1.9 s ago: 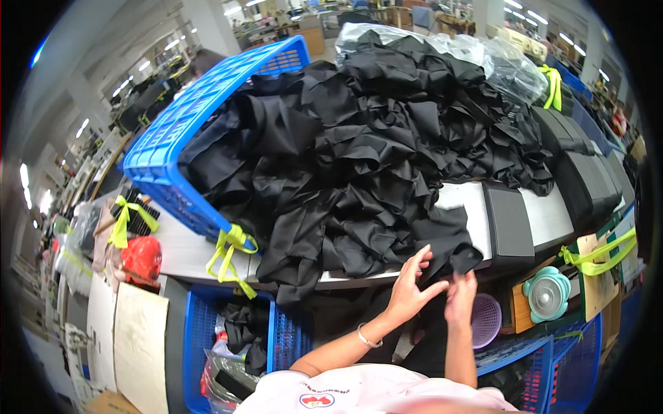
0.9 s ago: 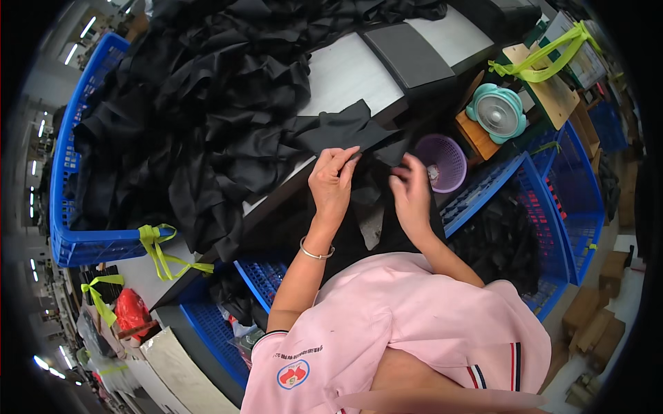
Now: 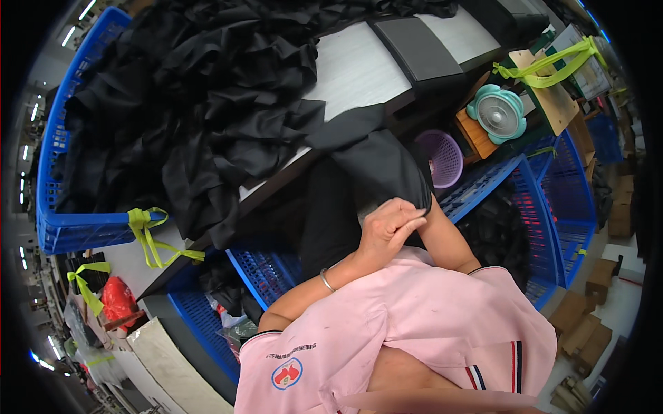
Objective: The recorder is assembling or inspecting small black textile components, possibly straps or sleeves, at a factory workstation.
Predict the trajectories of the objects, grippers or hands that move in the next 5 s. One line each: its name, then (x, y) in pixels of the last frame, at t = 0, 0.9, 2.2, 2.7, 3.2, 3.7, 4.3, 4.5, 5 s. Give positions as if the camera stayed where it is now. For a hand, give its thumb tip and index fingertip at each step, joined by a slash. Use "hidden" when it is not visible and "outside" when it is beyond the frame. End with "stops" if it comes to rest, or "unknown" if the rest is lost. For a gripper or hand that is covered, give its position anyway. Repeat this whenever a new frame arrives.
black fabric sleeve with strap: (375, 160) (326, 165) (323, 216) (322, 212) (329, 217) (366, 211) (344, 187) (344, 188) (351, 76)
left hand: (420, 221)/(421, 214) (277, 98)/(285, 97) (343, 161)/(316, 129) (345, 176)/(326, 146) (337, 198)/(329, 172) (353, 229)/(360, 211) (311, 203)/(335, 189) (303, 193)/(328, 178) (351, 132)/(353, 117)
right hand: (366, 134)/(347, 127) (375, 230)/(372, 227) (356, 190)/(353, 191) (364, 166)/(361, 176) (369, 172)/(368, 162) (392, 132)/(388, 148) (376, 165)/(375, 155) (388, 177)/(383, 173) (395, 41)/(392, 35)

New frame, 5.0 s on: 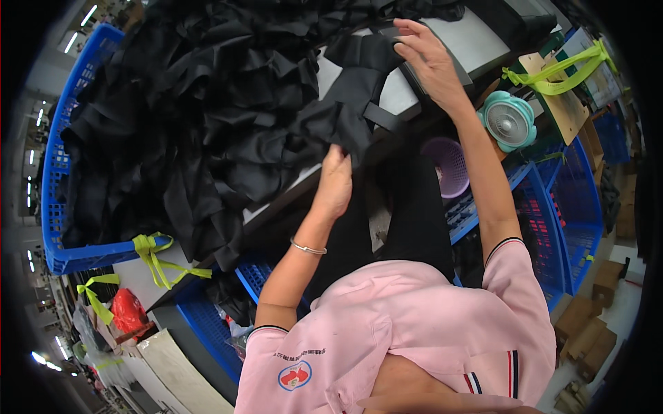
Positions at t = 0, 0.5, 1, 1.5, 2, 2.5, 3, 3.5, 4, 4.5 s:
black fabric sleeve with strap: (352, 95) (359, 88) (369, 82) (338, 77) (340, 80) (355, 94) (347, 77) (351, 81) (354, 88) (358, 86)
left hand: (354, 154)/(355, 136) (377, 152)/(360, 131) (322, 101)/(330, 96) (364, 138)/(356, 132) (375, 151)/(364, 147) (332, 117)/(332, 107) (311, 106)/(309, 99) (332, 118)/(327, 112) (341, 97)/(339, 85) (363, 109)/(344, 87)
right hand: (399, 57)/(396, 50) (375, 125)/(374, 113) (375, 111)/(373, 100) (363, 121)/(357, 102) (373, 114)/(371, 100) (385, 121)/(381, 112) (392, 91)/(391, 91) (368, 109)/(373, 121) (378, 122)/(398, 127) (416, 66)/(422, 68)

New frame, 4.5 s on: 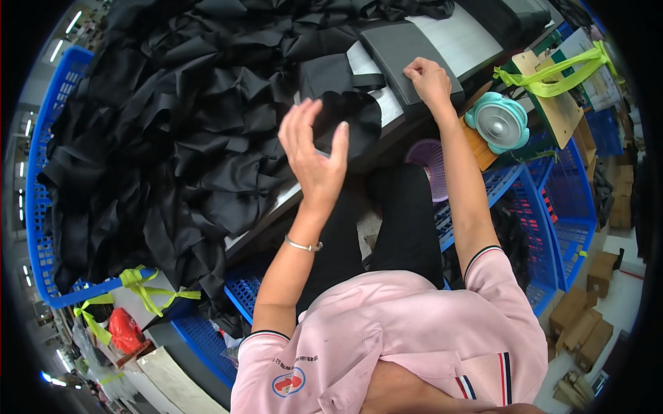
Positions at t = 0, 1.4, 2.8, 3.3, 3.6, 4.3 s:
black fabric sleeve with strap: (340, 98) (340, 98) (369, 131) (378, 145) (376, 149) (374, 129)
dark gray stiff panel: (407, 59) (349, 214) hidden (384, 225) (384, 228) hidden
left hand: (342, 129)/(321, 106) (346, 206)/(353, 178) (358, 226)/(350, 188) (357, 226)/(360, 192) (359, 227)/(365, 199) (353, 217)/(346, 188)
right hand: (403, 71)/(410, 73) (388, 223)/(390, 222) (380, 159)/(377, 142) (402, 166)/(385, 150) (403, 171)/(384, 155) (392, 143)/(375, 133)

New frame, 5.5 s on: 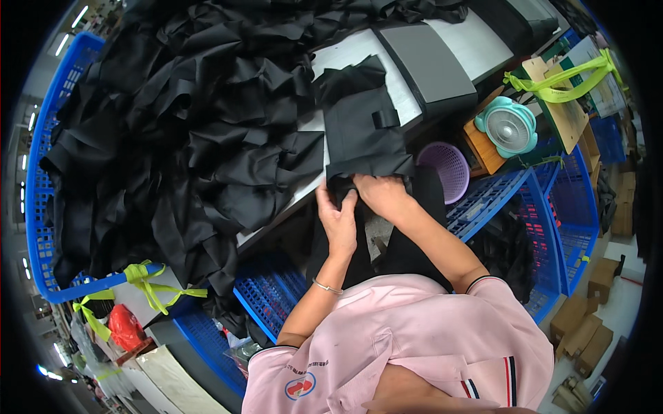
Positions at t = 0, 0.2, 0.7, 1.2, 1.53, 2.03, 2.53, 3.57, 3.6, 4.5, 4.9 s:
black fabric sleeve with strap: (360, 124) (358, 129) (358, 197) (390, 242) (428, 246) hidden hidden hidden hidden hidden hidden
black fabric sleeve: (290, 157) (290, 157) (290, 157) (290, 157) (290, 157) (290, 157) (290, 157) (383, 119) (393, 125) (413, 160) (393, 198)
left hand: (354, 190)/(340, 175) (349, 204)/(346, 199) (341, 199)/(340, 183) (352, 218)/(365, 204) (409, 228)/(410, 216) (390, 233)/(391, 224) (339, 209)/(338, 198) (388, 175)/(386, 168) (402, 182)/(401, 176) (411, 254)/(418, 248) (428, 279)/(425, 267)
right hand: (359, 181)/(360, 178) (364, 187)/(364, 185) (397, 254)/(393, 259) (420, 218)/(418, 232) (461, 225)/(457, 229) (495, 267)/(507, 264) (318, 151)/(312, 139) (400, 192)/(399, 187) (394, 193)/(391, 188) (381, 177)/(377, 149) (379, 229)/(363, 207)

